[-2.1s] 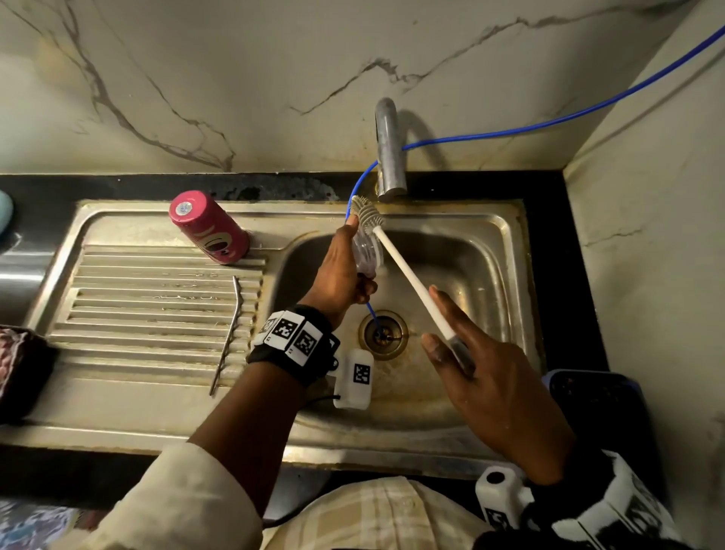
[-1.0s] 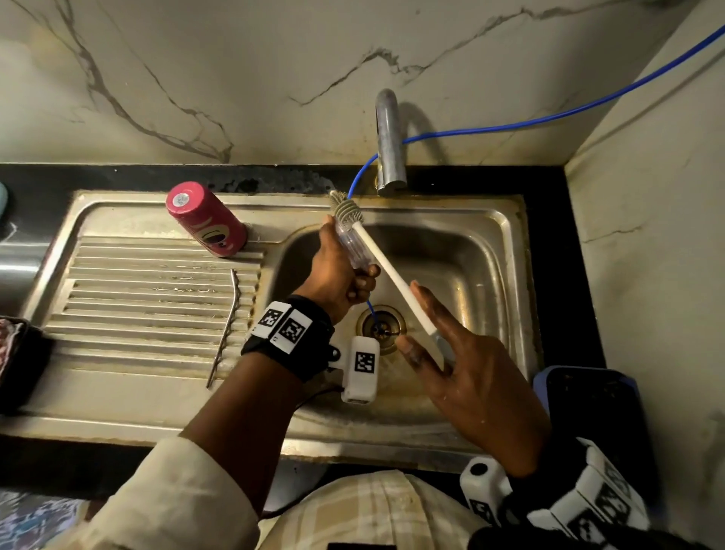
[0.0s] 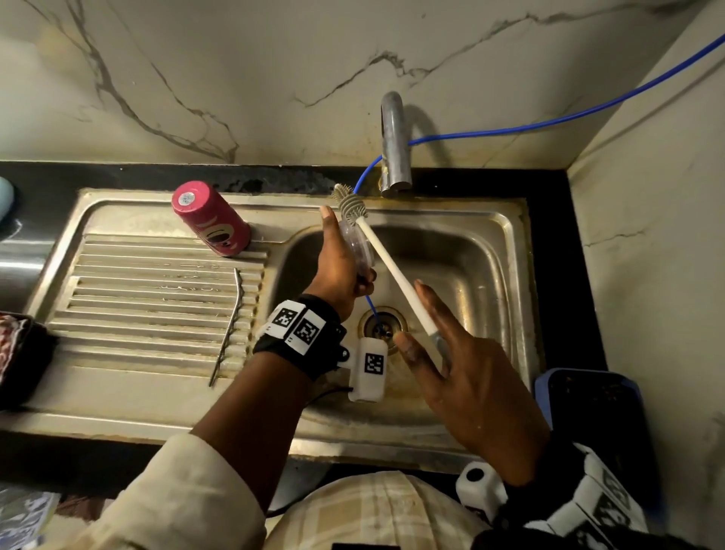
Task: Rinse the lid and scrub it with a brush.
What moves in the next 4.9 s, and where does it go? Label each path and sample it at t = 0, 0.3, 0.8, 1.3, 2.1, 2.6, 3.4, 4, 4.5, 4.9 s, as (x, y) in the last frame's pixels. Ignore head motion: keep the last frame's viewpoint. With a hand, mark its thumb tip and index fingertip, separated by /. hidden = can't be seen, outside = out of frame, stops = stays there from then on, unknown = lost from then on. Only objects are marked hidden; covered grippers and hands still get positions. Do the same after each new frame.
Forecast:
clear round plastic lid: (357, 244) (341, 241) (334, 240) (328, 241) (357, 244) (349, 247) (327, 240) (346, 252) (353, 245) (335, 248)
white and grey bottle brush: (423, 315) (426, 341) (427, 336) (423, 336) (417, 309) (410, 312) (407, 310) (412, 313) (417, 307) (420, 329)
left hand: (327, 207)/(363, 240) (311, 207)/(354, 233) (308, 206)/(350, 239) (297, 206)/(345, 236) (325, 208)/(368, 243) (327, 215)/(346, 231) (299, 215)/(329, 242) (320, 223)/(347, 244) (320, 201)/(349, 237) (309, 219)/(348, 246)
right hand: (401, 346)/(418, 277) (402, 372)/(416, 299) (407, 370)/(417, 300) (402, 365)/(413, 295) (393, 335)/(411, 271) (388, 337)/(404, 274) (384, 336)/(397, 278) (392, 337)/(405, 282) (397, 328)/(410, 276) (402, 354)/(409, 303)

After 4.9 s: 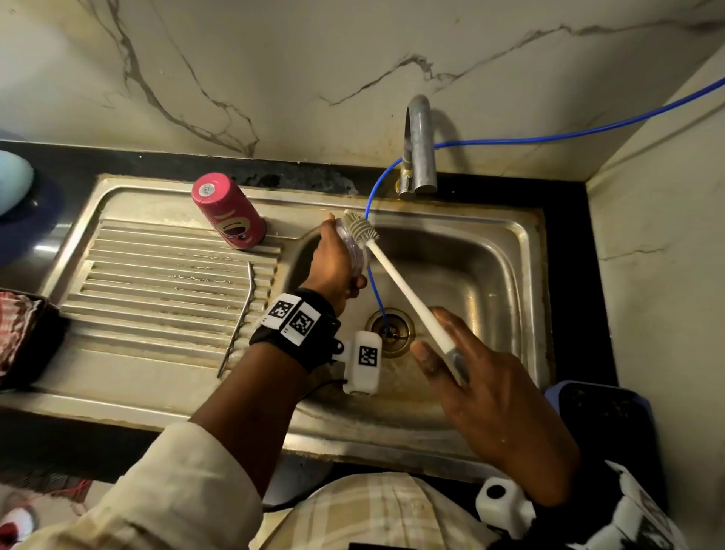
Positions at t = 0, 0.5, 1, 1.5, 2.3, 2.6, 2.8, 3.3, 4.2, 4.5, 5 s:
clear round plastic lid: (352, 247) (353, 242) (357, 239) (358, 244) (346, 235) (366, 246) (343, 238) (340, 245) (348, 238) (372, 251) (354, 250)
white and grey bottle brush: (438, 332) (438, 328) (437, 321) (438, 323) (442, 339) (439, 326) (439, 345) (438, 350) (448, 341) (447, 330) (446, 335)
left hand: (328, 217)/(365, 245) (327, 214)/(363, 242) (326, 199)/(356, 226) (328, 207)/(358, 232) (326, 184)/(336, 207) (338, 202)/(355, 209) (309, 198)/(329, 223) (308, 210)/(348, 234) (312, 190)/(339, 216) (337, 202)/(370, 236) (318, 207)/(362, 231)
right hand: (421, 356)/(427, 306) (421, 351)/(428, 304) (420, 339)/(427, 297) (419, 342)/(429, 301) (426, 355)/(425, 323) (423, 338)/(421, 324) (424, 361)/(422, 342) (426, 364)/(424, 350) (438, 352)/(434, 351) (437, 339)/(433, 344) (437, 342)/(440, 354)

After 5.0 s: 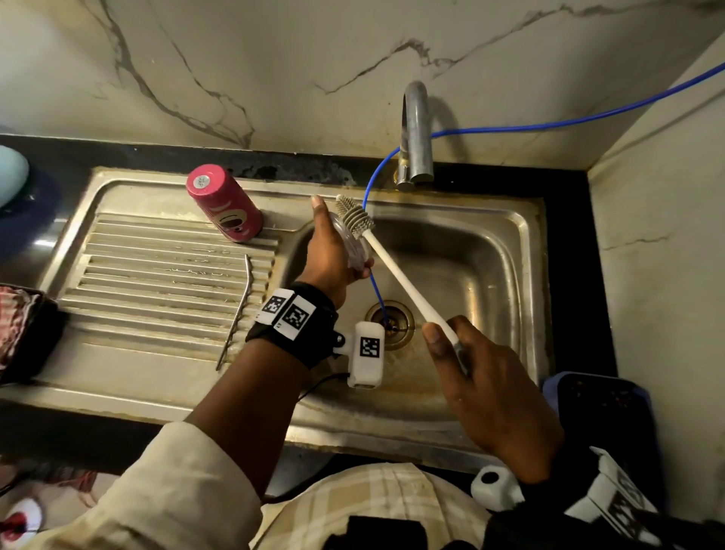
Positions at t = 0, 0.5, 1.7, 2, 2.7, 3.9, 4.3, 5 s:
clear round plastic lid: (351, 242) (342, 228) (346, 225) (345, 238) (354, 254) stops
white and grey bottle brush: (443, 327) (446, 326) (465, 329) (461, 320) (481, 258) (496, 273) (497, 267) (499, 276)
left hand: (314, 198)/(359, 222) (318, 197)/(359, 227) (340, 186)/(360, 204) (361, 217)/(350, 217) (365, 229)/(374, 234) (339, 222)/(378, 228) stops
right hand: (434, 333)/(438, 346) (437, 334)/(438, 344) (458, 347)/(459, 333) (444, 349)/(451, 311) (490, 262)/(491, 248) (489, 248)/(461, 258) (491, 240)/(461, 250) (495, 251)/(470, 262)

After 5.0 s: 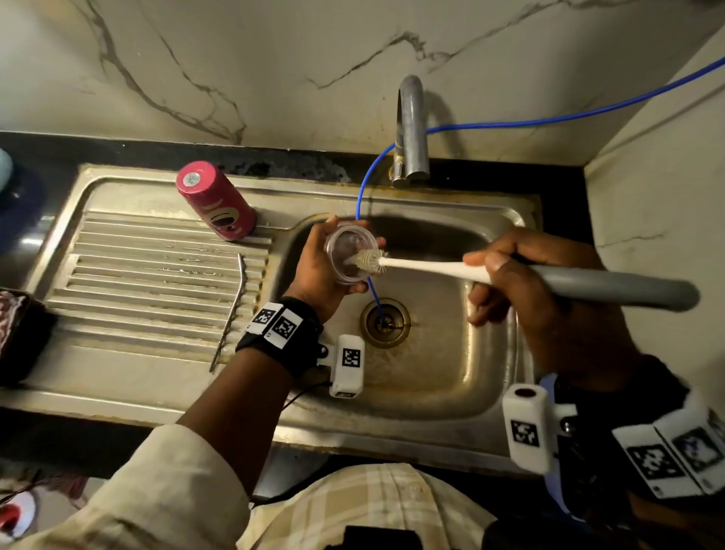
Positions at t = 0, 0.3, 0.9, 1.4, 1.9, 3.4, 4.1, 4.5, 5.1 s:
clear round plastic lid: (351, 253) (357, 252) (356, 254) (357, 260) (356, 268) (347, 253) (354, 252) stops
white and grey bottle brush: (496, 276) (497, 265) (491, 268) (492, 293) (476, 305) (489, 301) (464, 308) (475, 293) (495, 288)
left hand: (334, 222)/(373, 229) (339, 220)/(378, 228) (337, 223)/(374, 232) (340, 228)/(373, 235) (338, 238)/(368, 245) (329, 222)/(360, 229) (326, 227)/(378, 237) (332, 223)/(376, 233) (335, 227)/(380, 242)
right hand: (492, 251)/(466, 262) (491, 243)/(464, 250) (483, 245)/(457, 256) (480, 268)/(462, 285) (472, 278)/(463, 299) (477, 274)/(467, 295) (454, 293)/(442, 295) (465, 268)/(458, 288) (478, 262)/(467, 279)

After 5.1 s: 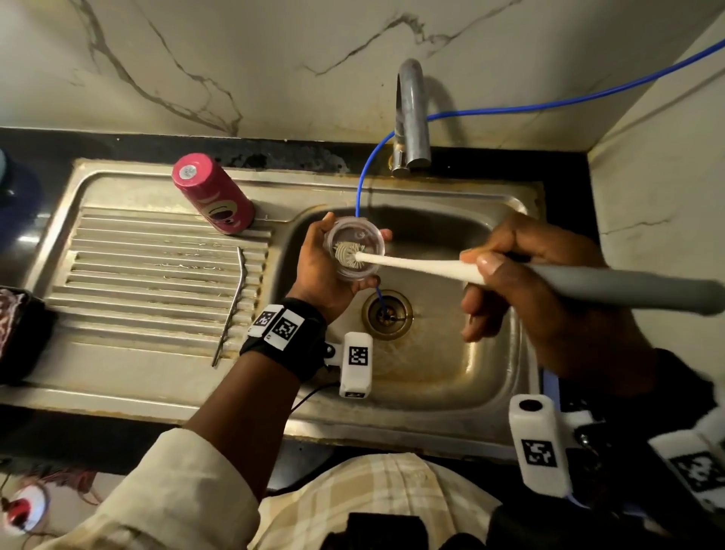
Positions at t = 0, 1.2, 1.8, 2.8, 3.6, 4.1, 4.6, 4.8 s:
clear round plastic lid: (355, 247) (370, 256) (367, 258) (342, 218) (329, 238) (351, 245) (346, 246) (350, 235)
white and grey bottle brush: (501, 276) (512, 272) (488, 280) (504, 193) (454, 235) (468, 224) (485, 254) (564, 222)
left hand: (335, 218)/(381, 232) (355, 230)/(374, 233) (358, 225)/(375, 232) (324, 184)/(373, 192) (311, 220)/(351, 221) (346, 224)/(356, 224) (322, 217)/(363, 226) (328, 207)/(365, 218)
right hand: (484, 249)/(472, 267) (487, 243)/(487, 269) (470, 252)/(474, 277) (523, 158)/(497, 178) (441, 218)/(440, 237) (448, 202)/(454, 226) (472, 236)/(476, 257) (551, 206)/(543, 219)

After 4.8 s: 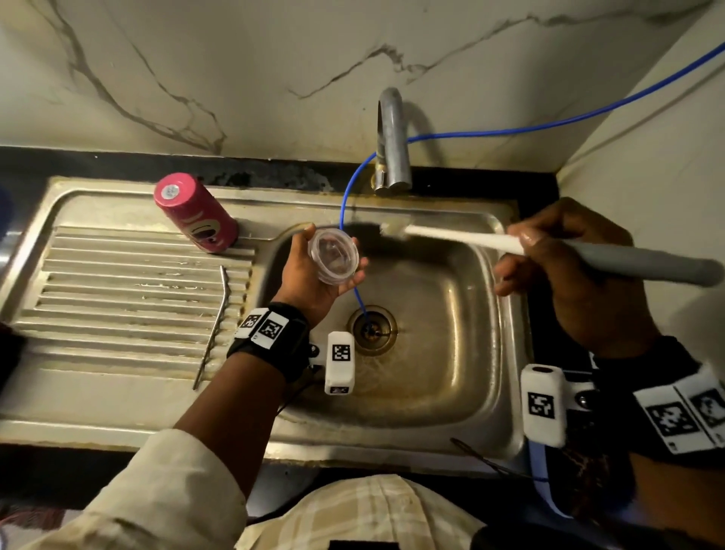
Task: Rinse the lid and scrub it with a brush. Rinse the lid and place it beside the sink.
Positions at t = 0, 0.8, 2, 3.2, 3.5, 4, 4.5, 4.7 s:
clear round plastic lid: (333, 255) (364, 267) (366, 247) (370, 248) (374, 242) (385, 234) (402, 241) (403, 241)
left hand: (311, 228)/(348, 238) (352, 237)/(377, 253) (347, 213)/(385, 233) (344, 213)/(381, 222) (352, 222)/(384, 215) (365, 213)/(396, 232) (407, 230)/(391, 226) (412, 240)/(395, 226)
right hand: (522, 230)/(516, 241) (547, 282)/(531, 251) (388, 241)/(391, 219) (362, 281)/(362, 261) (366, 271)/(369, 251) (396, 223)/(388, 238) (442, 215)/(400, 233) (432, 216)/(399, 234)

